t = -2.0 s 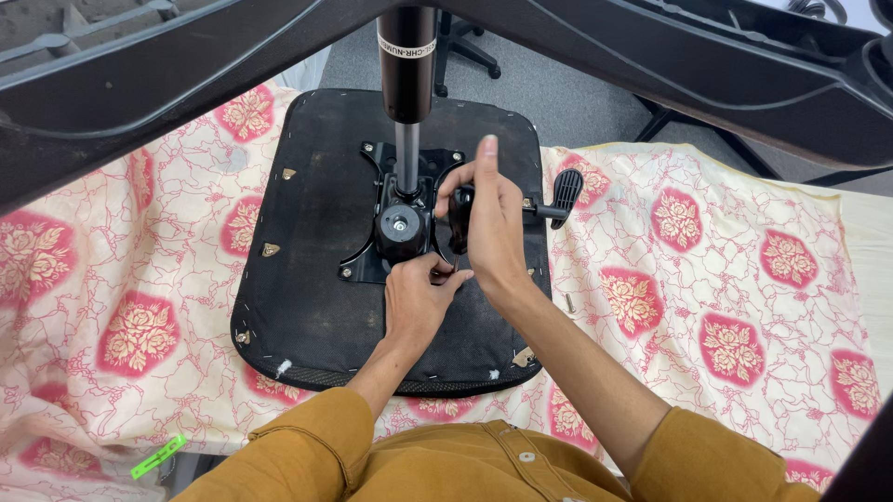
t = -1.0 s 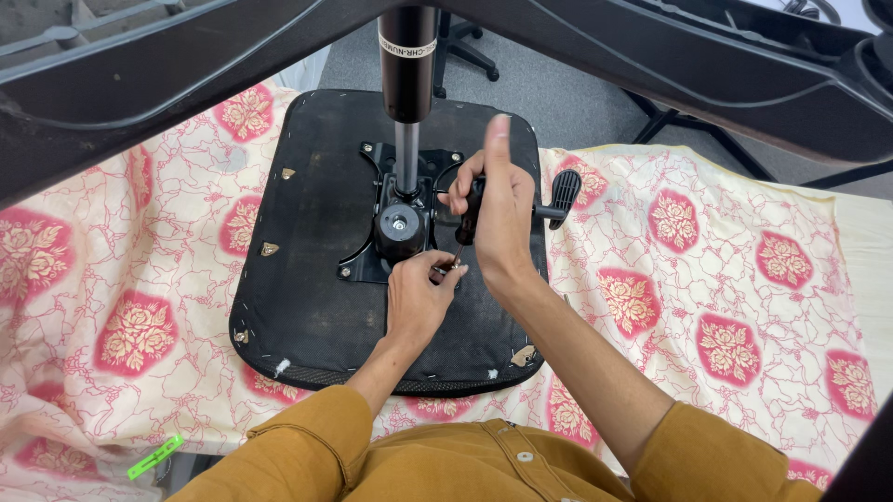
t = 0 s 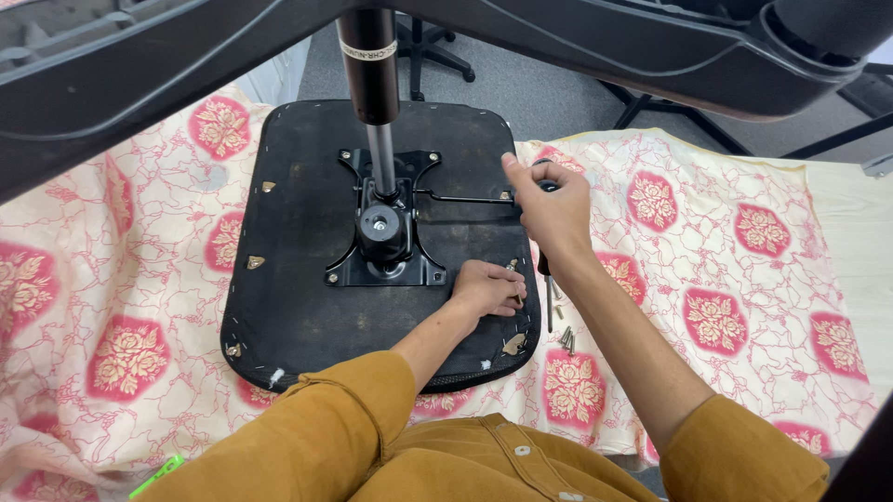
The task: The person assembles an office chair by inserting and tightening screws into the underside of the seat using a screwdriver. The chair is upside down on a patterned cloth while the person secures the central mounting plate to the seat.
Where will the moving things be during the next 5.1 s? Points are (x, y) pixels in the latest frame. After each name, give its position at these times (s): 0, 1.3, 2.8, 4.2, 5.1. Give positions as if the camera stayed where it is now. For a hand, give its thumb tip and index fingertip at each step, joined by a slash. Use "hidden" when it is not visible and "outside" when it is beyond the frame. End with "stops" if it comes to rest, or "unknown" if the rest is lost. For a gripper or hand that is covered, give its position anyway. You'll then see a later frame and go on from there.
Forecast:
black-handled screwdriver: (546, 251) (519, 221) (315, 252) hidden (267, 233)
silver screw: (519, 297) hidden (524, 278) stops
left hand: (520, 286)/(523, 284) (432, 276)/(413, 287) (332, 286)/(322, 277) (327, 282)/(321, 280) (317, 283)/(312, 277)
right hand: (511, 160)/(519, 193) (549, 119)/(537, 175) (295, 172)/(304, 226) (300, 236)/(320, 225) (237, 238)/(249, 219)

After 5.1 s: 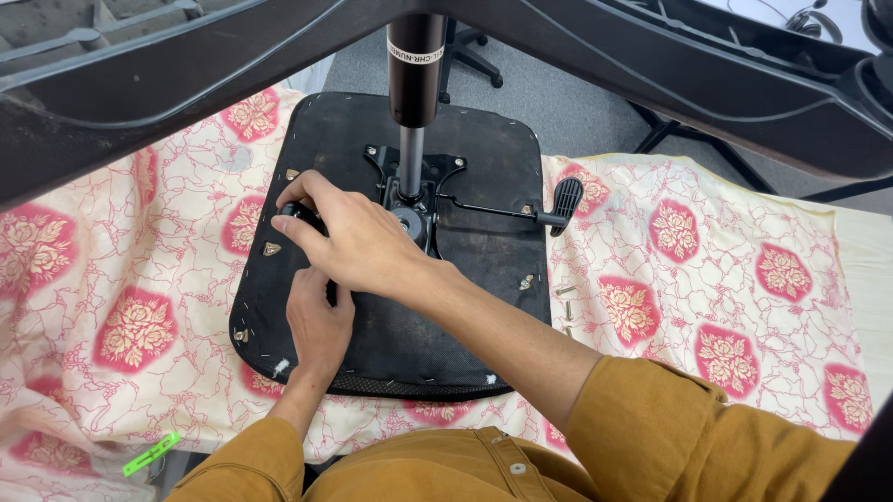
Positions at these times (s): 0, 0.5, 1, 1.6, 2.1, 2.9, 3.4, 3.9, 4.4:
right hand: (283, 225)/(292, 207) (278, 230)/(297, 206) (290, 218)/(280, 205) (282, 231)/(282, 206) (302, 218)/(289, 198) (307, 217)/(290, 209) (291, 226)/(301, 210) (305, 213)/(307, 197) (312, 204)/(295, 206)

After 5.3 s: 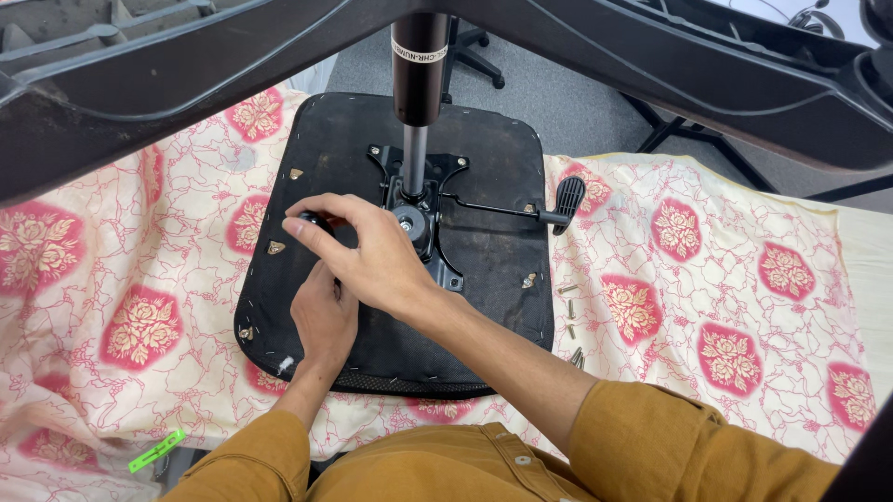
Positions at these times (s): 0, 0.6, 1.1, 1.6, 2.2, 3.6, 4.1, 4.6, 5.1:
black-handled screwdriver: (320, 229) (323, 229) (325, 222) (321, 228) (322, 230) (314, 231) (324, 222) (325, 225) (335, 210)
right hand: (293, 231)/(296, 218) (300, 228)/(294, 218) (303, 214)/(301, 201) (295, 228)/(300, 209) (320, 204)/(295, 218) (303, 218)/(290, 213) (301, 224)/(300, 201) (300, 227)/(305, 205) (328, 201)/(318, 183)

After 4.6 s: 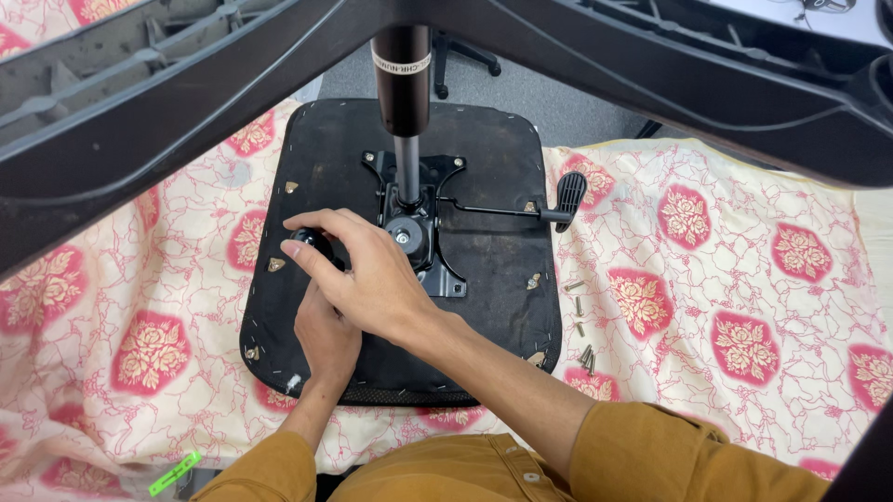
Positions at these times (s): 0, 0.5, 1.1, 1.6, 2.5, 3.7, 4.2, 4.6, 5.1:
black-handled screwdriver: (315, 247) (324, 230) (318, 232) (321, 239) (308, 241) (305, 247) (309, 257) (317, 250) (311, 244)
left hand: (357, 283)/(349, 277) (358, 284)/(349, 279) (357, 284)/(348, 283) (353, 284)/(345, 295) (350, 284)/(346, 289) (360, 290)/(346, 294) (358, 290)/(348, 287) (360, 291)/(348, 292) (355, 285)/(349, 282)
right hand: (289, 252)/(294, 228) (315, 223)/(305, 204) (312, 228)/(300, 205) (301, 242)/(298, 218) (297, 241)/(295, 221) (300, 241)/(283, 222) (282, 258)/(278, 245) (299, 245)/(301, 237) (291, 252)/(311, 223)

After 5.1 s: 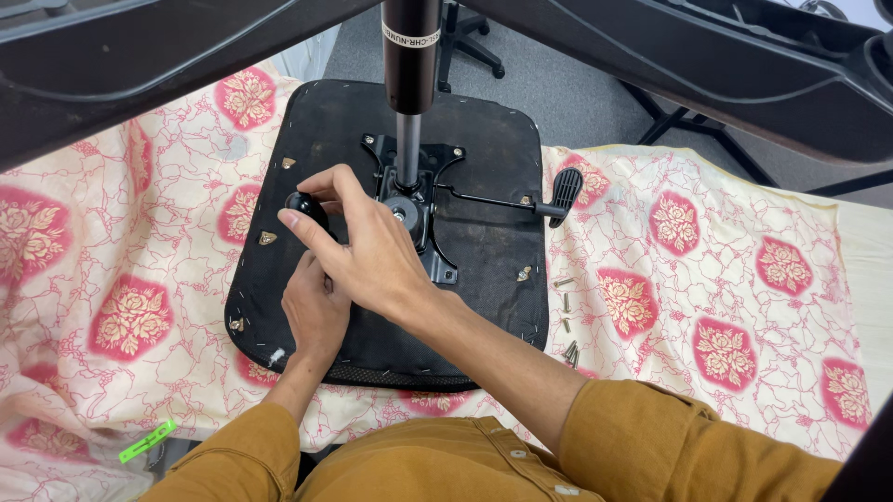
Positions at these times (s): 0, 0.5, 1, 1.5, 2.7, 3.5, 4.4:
black-handled screwdriver: (307, 213) (324, 213) (315, 226) (306, 239) (320, 206) (322, 224) (330, 225)
right hand: (287, 218)/(309, 192) (283, 248)/(302, 159) (286, 257)/(313, 212) (260, 245)/(289, 238) (301, 200)/(301, 180) (316, 188)/(301, 181) (311, 193)/(305, 177)

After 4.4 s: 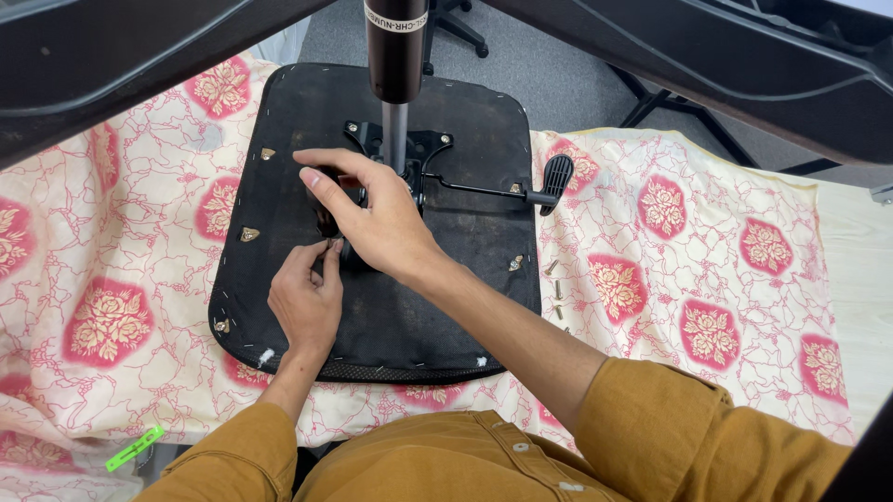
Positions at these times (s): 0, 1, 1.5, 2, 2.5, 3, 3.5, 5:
right hand: (305, 179)/(298, 162) (310, 175)/(301, 165) (298, 183)/(297, 167) (291, 188)/(299, 166) (313, 174)/(297, 160) (298, 189)/(296, 162) (305, 172)/(302, 150) (288, 192)/(303, 176)

